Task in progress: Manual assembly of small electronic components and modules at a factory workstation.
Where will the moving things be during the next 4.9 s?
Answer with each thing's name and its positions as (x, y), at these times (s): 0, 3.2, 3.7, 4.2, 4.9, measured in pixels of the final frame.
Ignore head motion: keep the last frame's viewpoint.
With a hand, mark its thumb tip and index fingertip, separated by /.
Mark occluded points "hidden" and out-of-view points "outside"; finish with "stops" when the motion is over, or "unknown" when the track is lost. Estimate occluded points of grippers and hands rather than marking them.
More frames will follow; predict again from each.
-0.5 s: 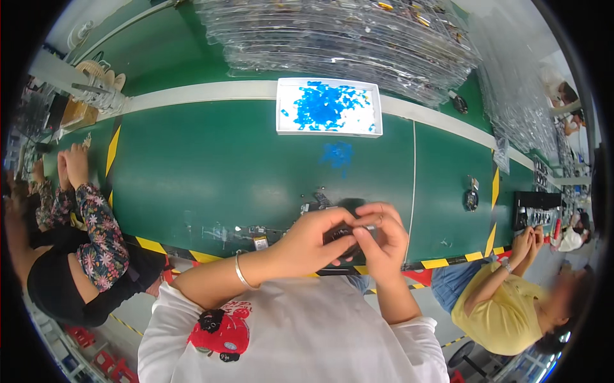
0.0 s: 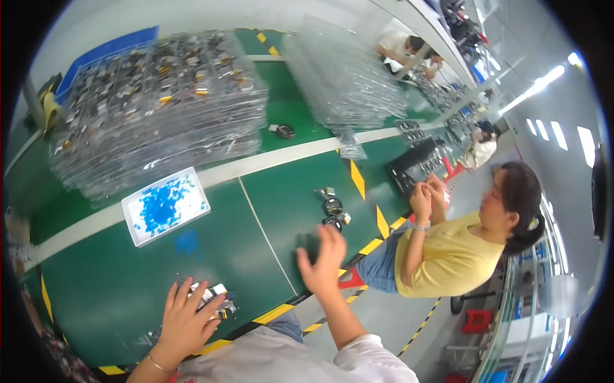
pile of small silver batteries: (211, 298) hidden hidden hidden (143, 274)

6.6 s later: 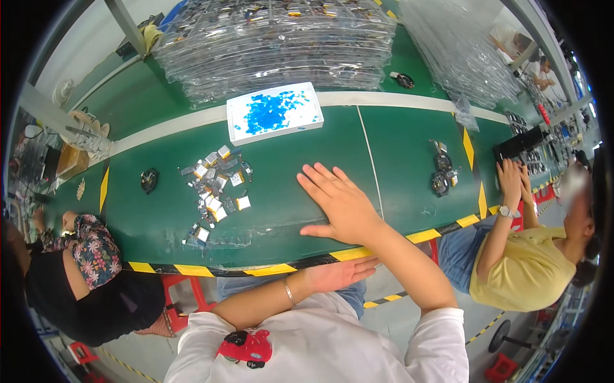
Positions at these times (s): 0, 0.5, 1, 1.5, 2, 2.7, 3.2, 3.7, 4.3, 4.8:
bunch of blue film scraps: hidden hidden hidden hidden (377, 259) (382, 260) (385, 260) (385, 259) (381, 262) (388, 265)
left hand: (351, 244)/(377, 246) (365, 247)/(391, 251) (371, 248)/(393, 250) (380, 239)/(407, 245) (386, 234)/(412, 239) unknown
right hand: (304, 228)/(302, 173) (363, 260)/(369, 208) (337, 268)/(344, 213) (373, 276)/(387, 229) (374, 285)/(383, 261) (407, 273)/(400, 254) (415, 261)/(413, 244) (408, 276)/(413, 242) (420, 290)/(423, 249) (456, 282)/(442, 251)

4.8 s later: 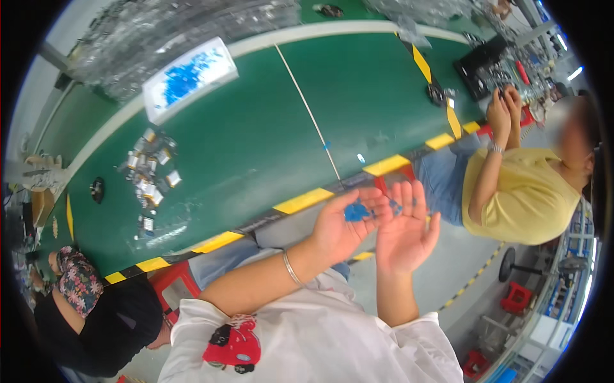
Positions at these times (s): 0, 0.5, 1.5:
bunch of blue film scraps: (356, 212) (290, 163) (171, 81)
left hand: (354, 191)/(374, 195) (184, 76)/(194, 73) (159, 71)/(187, 66)
right hand: (442, 218)/(416, 183) (217, 36)/(206, 47) (200, 63)/(198, 60)

